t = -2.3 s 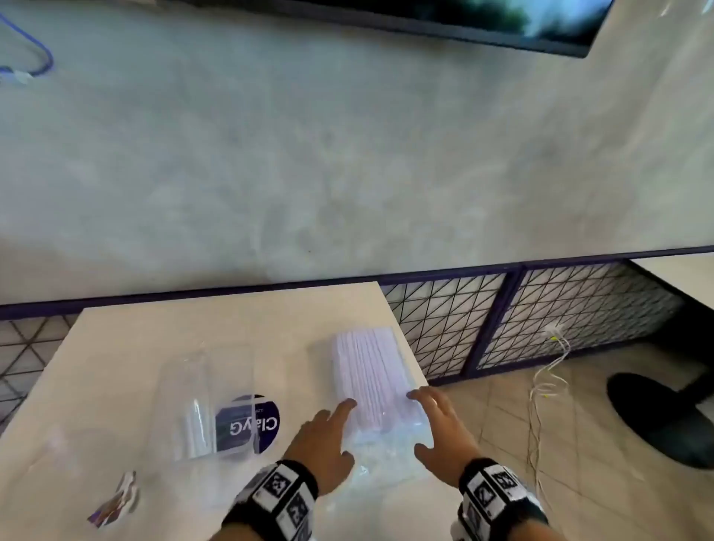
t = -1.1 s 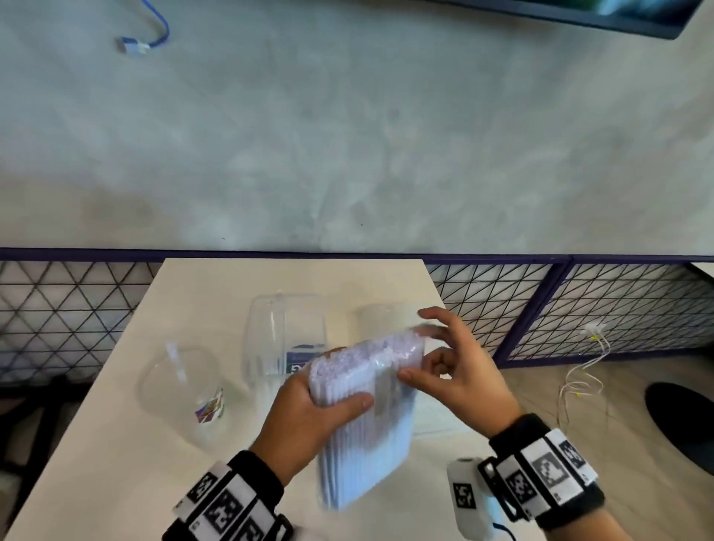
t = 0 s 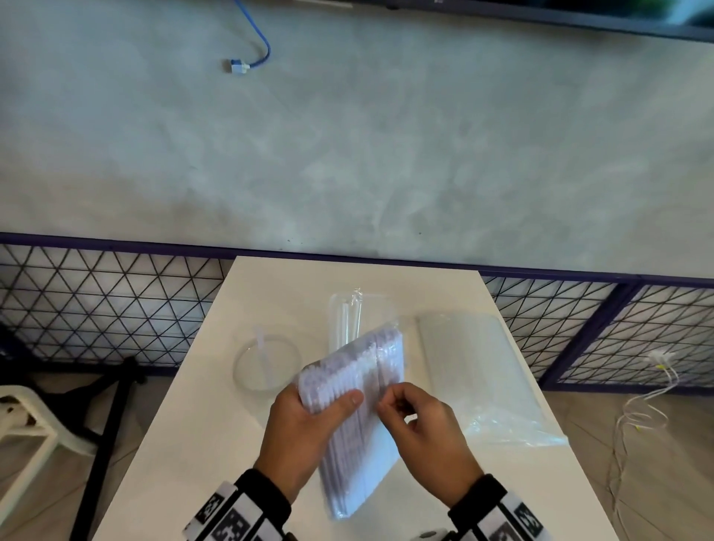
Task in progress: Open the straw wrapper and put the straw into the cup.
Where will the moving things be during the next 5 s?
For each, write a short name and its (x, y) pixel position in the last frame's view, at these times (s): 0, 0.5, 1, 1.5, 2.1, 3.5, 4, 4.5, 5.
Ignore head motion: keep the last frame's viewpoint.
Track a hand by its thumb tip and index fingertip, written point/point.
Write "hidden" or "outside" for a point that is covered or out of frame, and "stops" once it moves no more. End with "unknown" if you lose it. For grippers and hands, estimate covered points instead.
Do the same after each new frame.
plastic pack of lilac straws: (355, 415) (343, 423) (343, 439) (349, 441) (353, 446) (353, 451) (342, 454) (340, 451) (325, 446)
left hand: (361, 400)/(348, 374) (344, 440)/(337, 397) (345, 464)/(340, 411) (332, 418)/(346, 409) (319, 424)/(329, 390) (354, 500)/(325, 427) (342, 502)/(317, 438) (347, 498)/(333, 438) (330, 478)/(311, 435)
right hand: (380, 407)/(384, 419) (396, 384)/(396, 395) (370, 415)/(370, 415) (383, 406)/(361, 399) (393, 398)/(368, 396) (364, 488)/(368, 426) (351, 493)/(357, 441) (336, 491)/(348, 460) (347, 451)/(348, 394)

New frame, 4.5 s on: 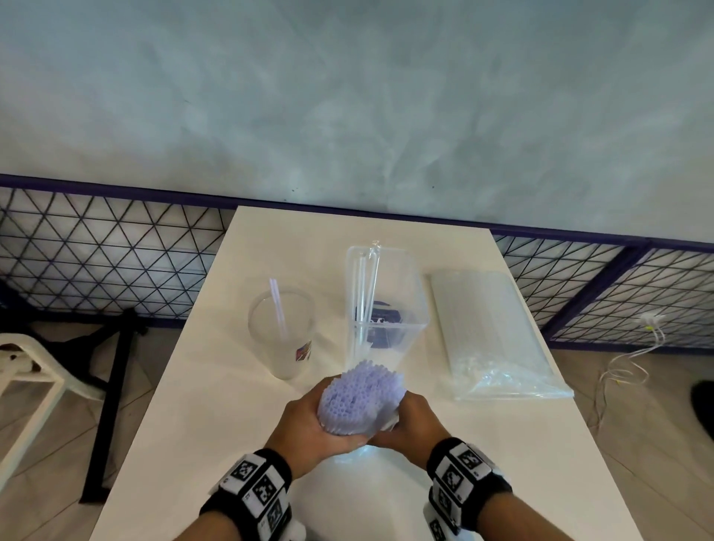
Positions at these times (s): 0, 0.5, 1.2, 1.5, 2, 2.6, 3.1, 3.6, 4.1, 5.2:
plastic pack of lilac straws: (361, 402) (348, 397) (322, 392) (295, 396) (286, 398) (287, 398) (287, 399) (258, 393) (234, 394) (234, 391)
bunch of lilac straws: hidden hidden hidden hidden (328, 354) (333, 351) (329, 346) (313, 318) (294, 212) (245, 308)
left hand: (372, 445)/(356, 389) (354, 427)/(331, 386) (327, 423)/(301, 382) (300, 427)/(277, 390) (286, 429)/(266, 394) (287, 429)/(267, 389) (288, 426)/(268, 387) (266, 422)/(246, 385) (238, 418)/(220, 387) (239, 414)/(219, 383)
right hand: (359, 438)/(367, 410) (373, 402)/(372, 347) (359, 376)/(361, 359) (326, 382)/(331, 360) (319, 364)/(321, 354) (327, 361)/(320, 346) (316, 350)/(312, 345) (305, 301)/(310, 302) (289, 178)/(294, 181) (250, 334)/(230, 296)

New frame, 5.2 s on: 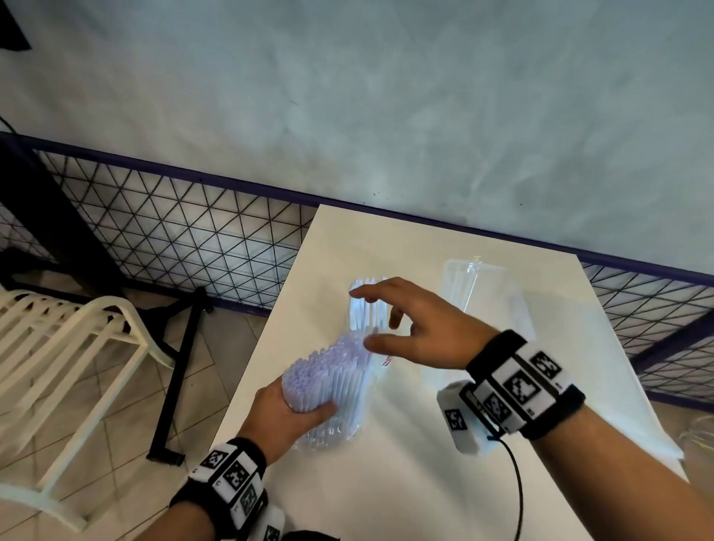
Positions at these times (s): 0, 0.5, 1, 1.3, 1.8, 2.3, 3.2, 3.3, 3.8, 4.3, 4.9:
bunch of lilac straws: hidden hidden hidden hidden (371, 366) (364, 355) (391, 279) (397, 255) (392, 281) hidden hidden
right hand: (369, 336)/(352, 295) (379, 354)/(359, 326) (366, 390)/(364, 348) (362, 396)/(361, 371) (364, 376)/(367, 365) (344, 356)/(350, 341) (377, 235)/(389, 249) (386, 204)/(399, 219) (373, 249)/(384, 252) (345, 307)/(353, 257) (335, 299)/(330, 278)

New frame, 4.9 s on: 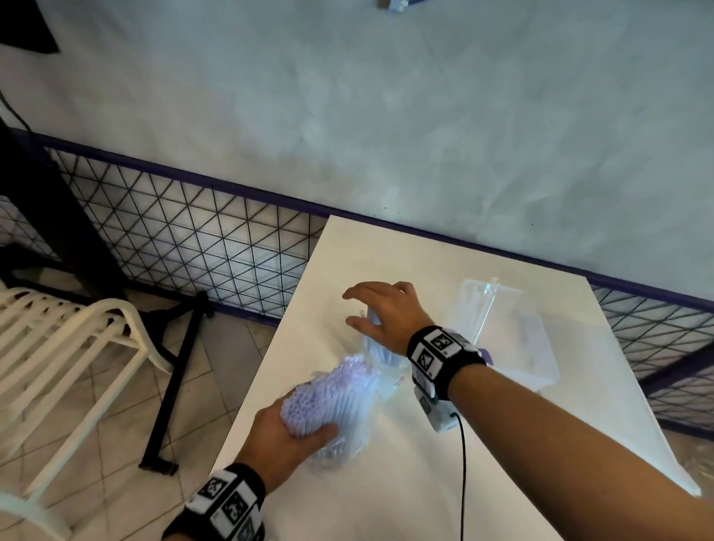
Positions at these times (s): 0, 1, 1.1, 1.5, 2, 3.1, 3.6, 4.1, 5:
bunch of lilac straws: hidden hidden hidden hidden (390, 394) (386, 362) (385, 355) (424, 284) hidden
left hand: (341, 433)/(320, 398) (337, 440)/(322, 406) (341, 443)/(326, 405) (346, 441)/(327, 409) (347, 439)/(328, 410) (343, 436)/(324, 408) stops
right hand: (350, 317)/(345, 294) (370, 420)/(371, 359) (367, 428)/(366, 377) (374, 406)/(372, 386) (378, 400)/(382, 396) (371, 353)/(370, 353) (374, 352)/(374, 356) (431, 244)/(431, 247) (380, 316)/(380, 287)

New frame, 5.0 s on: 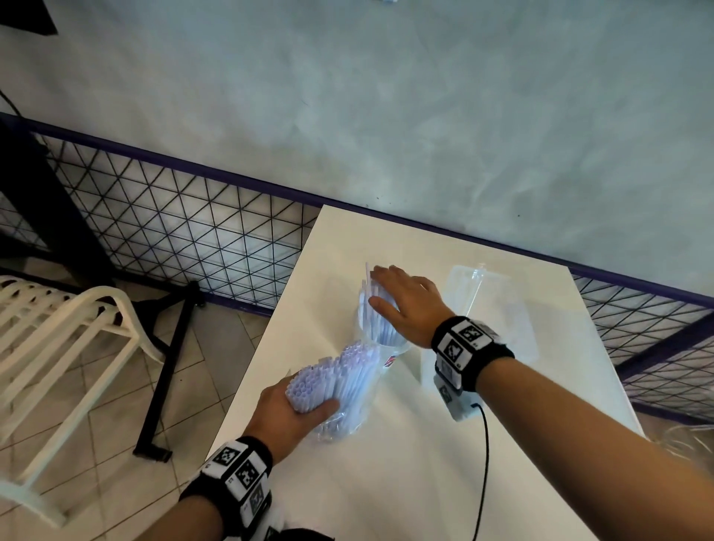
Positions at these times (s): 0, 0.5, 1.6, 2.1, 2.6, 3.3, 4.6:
bunch of lilac straws: hidden hidden hidden (371, 375) (380, 364) (381, 342) hidden
left hand: (337, 406)/(323, 380) (337, 408)/(322, 386) (337, 411)/(323, 393) stops
right hand: (374, 298)/(374, 271) (353, 305)/(360, 256) (353, 388)/(359, 357) (360, 385)/(359, 371) (368, 365)/(375, 361) (368, 332)/(365, 334) (378, 294)/(406, 246)

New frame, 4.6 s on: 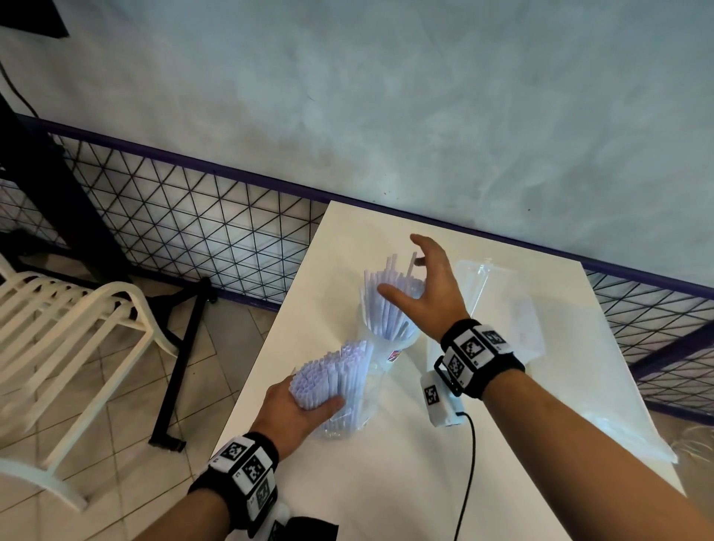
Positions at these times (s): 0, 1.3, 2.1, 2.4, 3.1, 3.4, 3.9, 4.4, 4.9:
bunch of lilac straws: hidden hidden (372, 366) (375, 369) (375, 341) (380, 325) (417, 249) (396, 290) hidden
right hand: (381, 289)/(410, 241) (377, 288)/(363, 267) (361, 377)/(359, 359) (359, 377)/(358, 372) (358, 342)/(357, 337) (371, 304)/(368, 300) (410, 226)/(411, 229) (383, 287)/(394, 257) (383, 292)/(374, 273)

